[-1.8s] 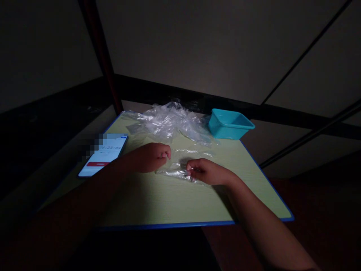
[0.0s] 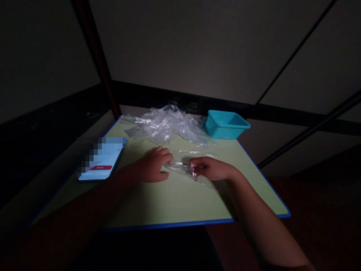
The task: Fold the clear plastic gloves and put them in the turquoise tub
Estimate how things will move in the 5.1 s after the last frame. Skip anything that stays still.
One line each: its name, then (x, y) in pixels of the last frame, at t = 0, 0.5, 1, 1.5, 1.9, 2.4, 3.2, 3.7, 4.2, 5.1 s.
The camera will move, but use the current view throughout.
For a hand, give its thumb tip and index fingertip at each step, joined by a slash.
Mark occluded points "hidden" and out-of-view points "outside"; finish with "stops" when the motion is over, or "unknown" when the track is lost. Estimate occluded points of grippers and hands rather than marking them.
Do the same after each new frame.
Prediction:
left hand: (164, 172)/(170, 167) (167, 159)/(169, 159) (161, 156)/(168, 156) (160, 164)/(167, 166) (161, 164)/(165, 168) (159, 169)/(167, 165) (171, 169)/(168, 165) (168, 175)/(165, 168) (170, 175)/(161, 175) (163, 170)/(167, 176)

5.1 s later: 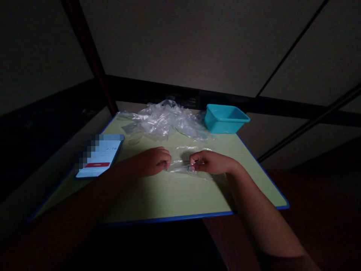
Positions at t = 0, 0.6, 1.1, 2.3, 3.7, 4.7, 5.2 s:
left hand: (162, 166)/(165, 171) (170, 174)/(163, 173) (170, 171)/(168, 170) (161, 177)/(169, 161) (170, 168)/(164, 167) (169, 180)/(161, 177) (171, 177)/(164, 172)
right hand: (192, 170)/(194, 172) (190, 171)/(194, 173) (192, 161)/(195, 166) (193, 163)/(195, 165) (193, 165)/(194, 167) (190, 174)/(193, 172) (199, 164)/(201, 163)

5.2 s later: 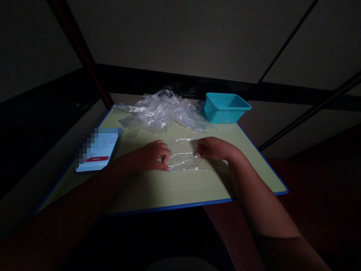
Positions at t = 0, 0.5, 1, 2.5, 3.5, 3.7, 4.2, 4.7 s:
clear plastic glove: (182, 155) (187, 154) (182, 156) (189, 156) stops
left hand: (171, 169)/(164, 164) (178, 163)/(188, 155) (176, 167)/(178, 143) (177, 169)/(189, 155) (174, 171)/(184, 155) stops
right hand: (199, 155)/(201, 154) (198, 124)/(197, 138) (179, 154)/(183, 165) unknown

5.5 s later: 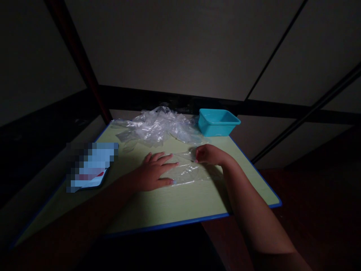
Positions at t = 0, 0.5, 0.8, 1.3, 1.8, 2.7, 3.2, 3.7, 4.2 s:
right hand: (196, 162)/(199, 161) (192, 160)/(194, 163) (190, 150)/(189, 153) (183, 168)/(171, 161) (182, 160)/(178, 144) (183, 154)/(181, 142) (192, 151)/(191, 145) (192, 153)/(187, 149) (192, 155)/(181, 150)

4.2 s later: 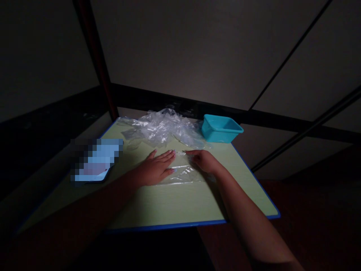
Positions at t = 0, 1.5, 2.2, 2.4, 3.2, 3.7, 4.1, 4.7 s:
left hand: (173, 169)/(177, 157) (172, 170)/(176, 157) (169, 166)/(172, 153) (169, 163)/(172, 153) (169, 165)/(175, 158) (170, 164)/(176, 154) (173, 165)/(178, 155) (173, 166)/(179, 157)

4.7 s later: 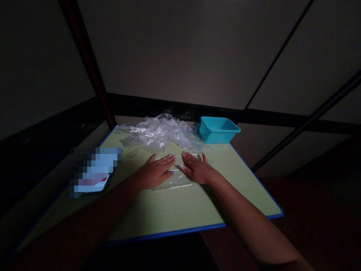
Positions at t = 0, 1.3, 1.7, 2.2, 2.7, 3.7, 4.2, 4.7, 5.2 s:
right hand: (181, 167)/(181, 154) (202, 164)/(191, 148) (194, 163)/(182, 149) (185, 168)/(179, 158) (187, 176)/(180, 158) (185, 173)/(180, 157) (203, 146)/(198, 142) (196, 155)/(192, 152) (192, 161)/(186, 158)

